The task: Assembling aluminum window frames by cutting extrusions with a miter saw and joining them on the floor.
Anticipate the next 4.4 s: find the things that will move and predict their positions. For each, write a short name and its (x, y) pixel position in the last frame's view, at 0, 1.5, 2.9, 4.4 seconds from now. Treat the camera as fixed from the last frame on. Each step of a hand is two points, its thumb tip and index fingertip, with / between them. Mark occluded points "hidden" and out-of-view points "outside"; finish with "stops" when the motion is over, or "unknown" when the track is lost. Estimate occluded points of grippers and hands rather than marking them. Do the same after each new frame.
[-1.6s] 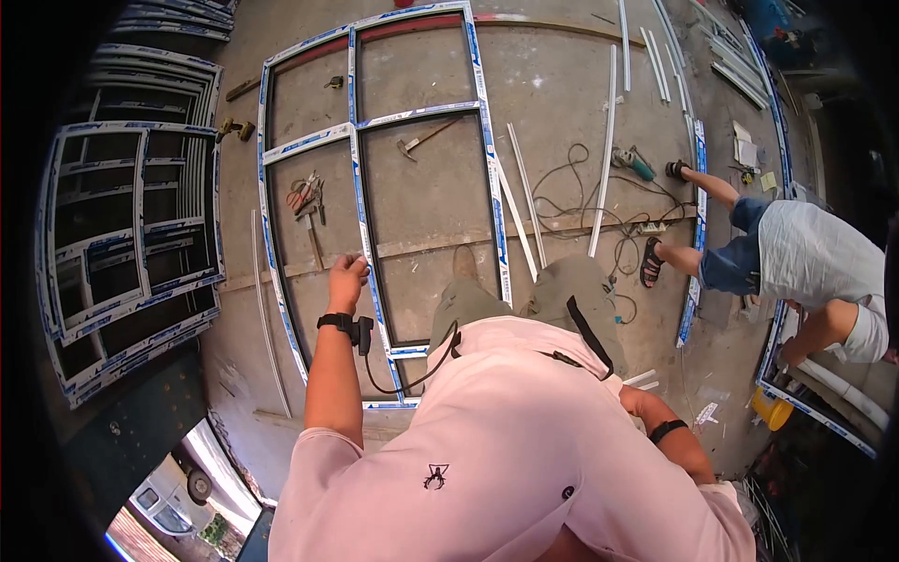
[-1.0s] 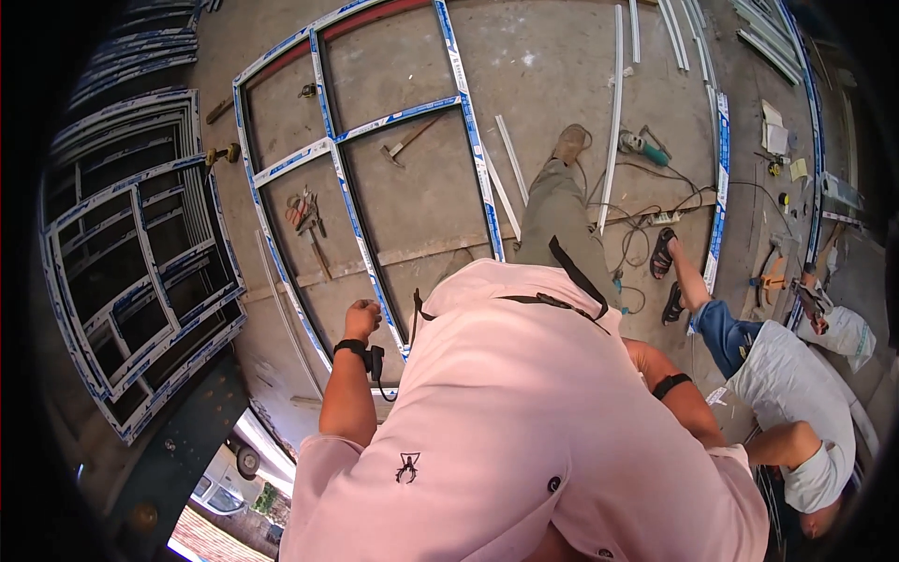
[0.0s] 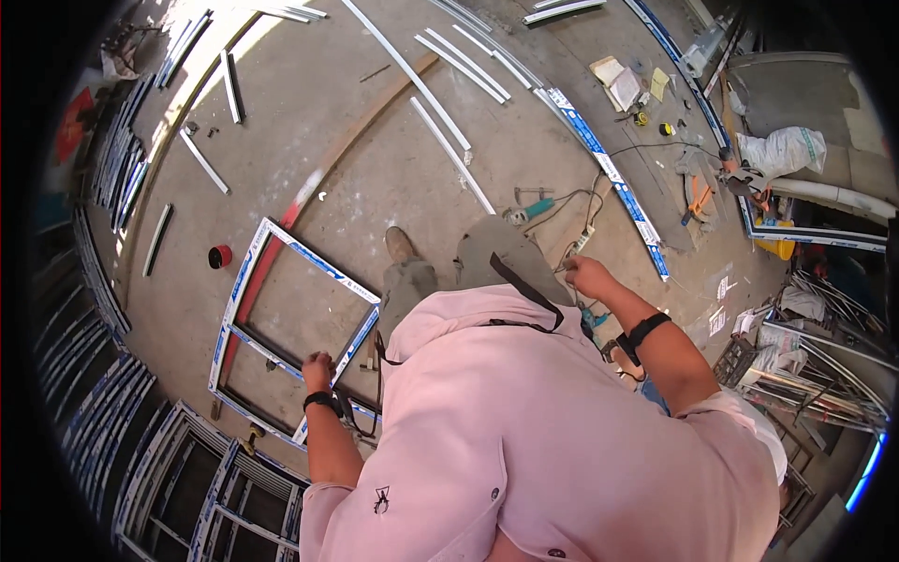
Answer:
left hand: (333, 351)/(335, 350) (335, 277)/(336, 285) (389, 122)/(388, 135) (415, 123)/(414, 134)
right hand: (573, 278)/(574, 266) (580, 35)/(579, 36) (551, 26)/(556, 31) (581, 4)/(585, 9)

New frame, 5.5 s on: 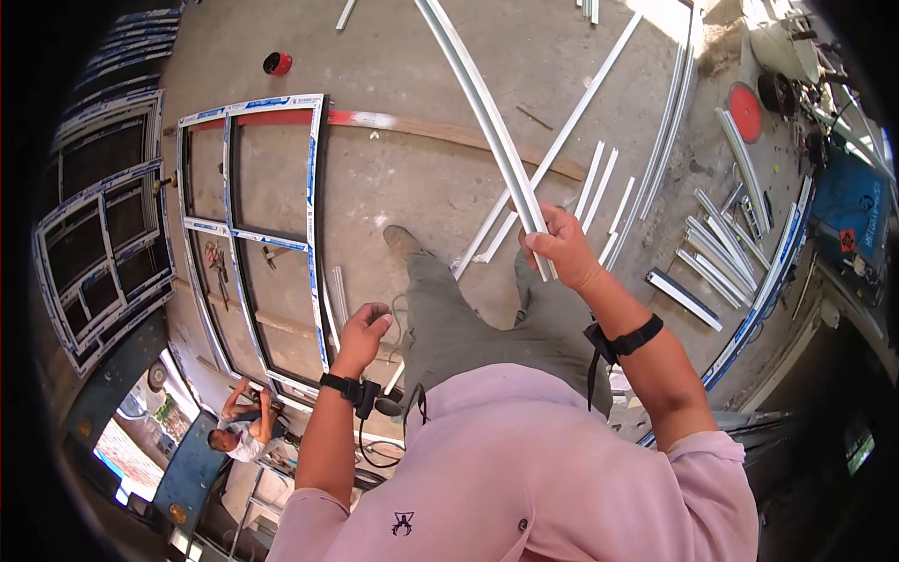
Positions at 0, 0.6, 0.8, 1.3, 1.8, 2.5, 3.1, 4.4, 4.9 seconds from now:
white aluminum trim strip: (487, 119) (227, 285) (226, 275) (212, 251) (217, 239) (257, 235) (270, 229) (276, 233) (283, 234)
left hand: (392, 318)/(392, 310) (280, 296)/(287, 288) (272, 305)/(279, 298) (262, 307)/(270, 305) (262, 289)/(270, 289) (262, 271)/(269, 271) (284, 244)/(288, 247) (291, 245)/(291, 249) (295, 245)/(296, 249)
right hand: (539, 237)/(522, 212) (308, 296)/(313, 282) (290, 279)/(300, 265) (258, 242)/(269, 228) (251, 224)/(260, 212) (283, 232)/(287, 222) (314, 232)/(315, 221) (314, 237)/(315, 228) (314, 238)/(315, 229)

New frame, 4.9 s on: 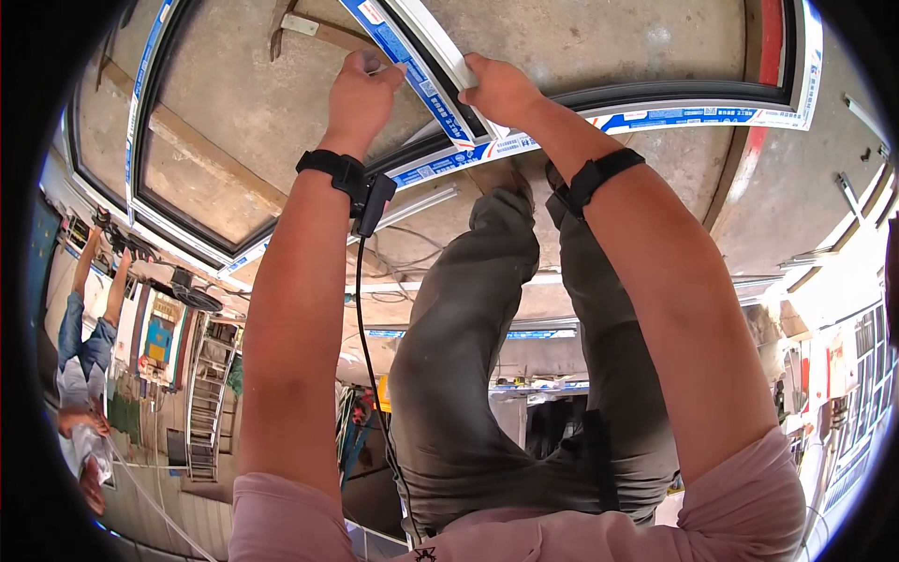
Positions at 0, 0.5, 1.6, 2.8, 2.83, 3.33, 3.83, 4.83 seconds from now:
white aluminum trim strip: (434, 39) (403, 21) outside outside outside (457, 109) stops
left hand: (409, 66)/(381, 55) (409, 50)/(389, 44) outside (461, 138)/(474, 113) (454, 137)/(466, 115) (452, 139)/(463, 123) (295, 224)/(283, 196) outside
right hand: (470, 97)/(476, 69) (454, 92)/(462, 72) (453, 128)/(465, 110) (641, 259)/(641, 245) (637, 260)/(637, 247) (622, 285)/(621, 270) (602, 355)/(604, 338) (607, 413)/(610, 398)

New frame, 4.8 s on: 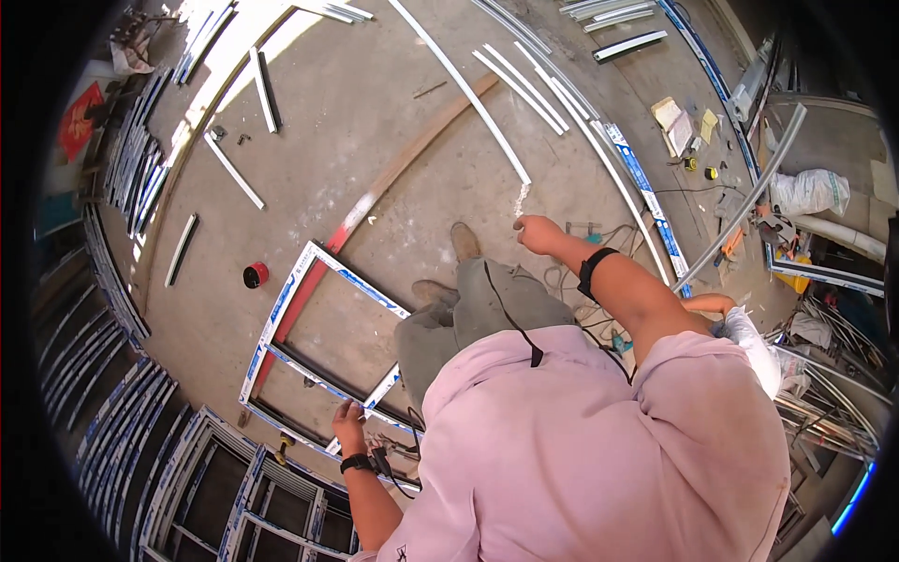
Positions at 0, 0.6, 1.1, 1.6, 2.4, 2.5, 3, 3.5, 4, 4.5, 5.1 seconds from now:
left hand: (359, 404)/(359, 398) (246, 291)/(248, 287) (274, 204)/(274, 204) (300, 78)/(300, 81) outside outside outside outside outside outside (515, 17)/(509, 22)
right hand: (524, 240)/(522, 229) (516, 243)/(520, 234) (521, 211)/(525, 207) (531, 209)/(529, 210) (473, 144)/(481, 155) (474, 157)/(476, 169) (561, 162)/(558, 171) (472, 150)/(469, 162) (442, 110)/(439, 121) (468, 96)/(461, 108) (499, 75)/(493, 84)

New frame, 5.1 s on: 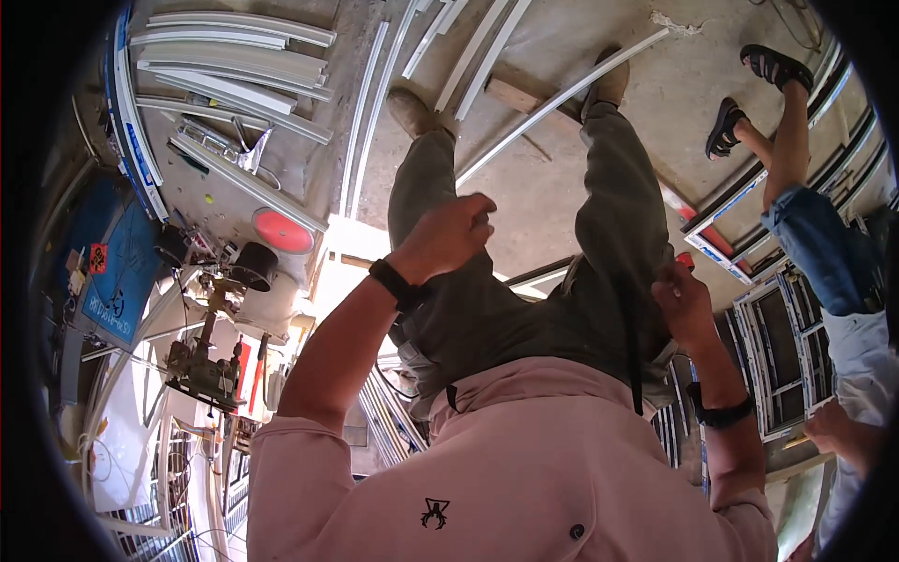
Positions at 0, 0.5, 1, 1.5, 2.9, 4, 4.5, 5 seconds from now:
short flat white aluminum profile: (452, 14) (452, 14) (452, 14) (452, 14) outside outside (644, 116) outside
grooved white aluminum channel: (426, 39) (426, 39) (426, 39) (437, 41) outside (565, 52) (688, 177) (768, 234)
left hand: (498, 230)/(494, 213) (410, 92)/(401, 87) (419, 71)/(404, 63) (436, 78)/(418, 76) (478, 29)/(481, 25) (541, 144)/(527, 107) (557, 282)/(554, 202) (620, 325)/(558, 192)
right hand: (664, 286)/(667, 274) (645, 267)/(653, 237) (672, 269)/(683, 247) (668, 259)/(680, 240) (675, 260)/(683, 235) (621, 240)/(631, 204) (647, 246)/(648, 159) (773, 363)/(763, 190)

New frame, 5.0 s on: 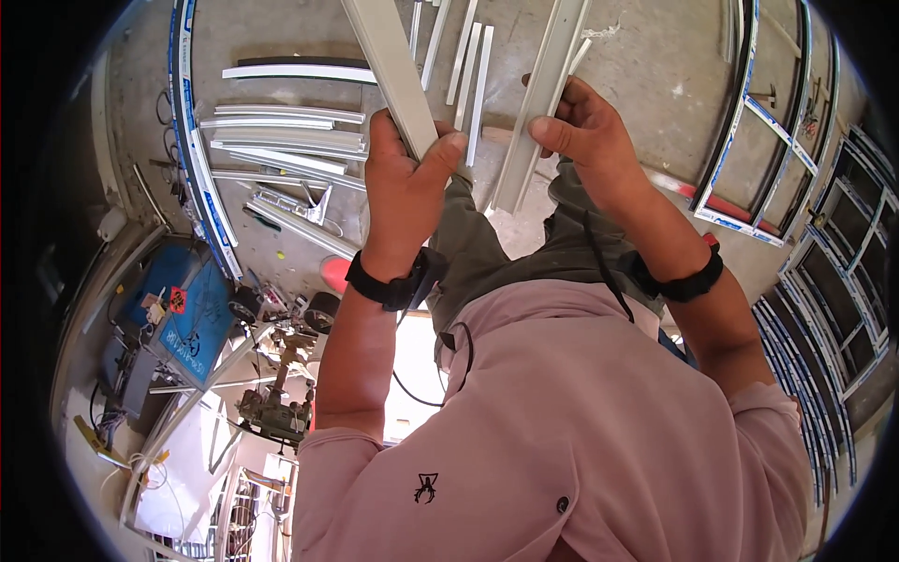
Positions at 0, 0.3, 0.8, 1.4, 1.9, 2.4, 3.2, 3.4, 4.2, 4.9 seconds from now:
short flat white aluminum profile: (393, 70) (443, 75) (517, 88) (522, 81) (530, 116) (542, 116) (823, 96) (818, 44) hidden hidden
grooved white aluminum channel: (544, 98) (545, 97) (537, 84) (534, 102) (567, 121) (562, 124) (753, 96) (795, 117) hidden hidden
left hand: (463, 140)/(438, 119) (465, 143)/(424, 121) (519, 202)/(480, 159) (539, 184)/(525, 151) (534, 204)/(510, 189) (502, 225)/(492, 194) (787, 128)/(772, 100) (788, 58)/(783, 39) unknown
right hand: (538, 123)/(534, 86) (533, 127)/(526, 91) (501, 164)/(510, 119) (527, 172)/(534, 133) (526, 178)/(522, 143) (527, 173)/(527, 140) (773, 151)/(765, 132) (819, 135)/(807, 124) unknown

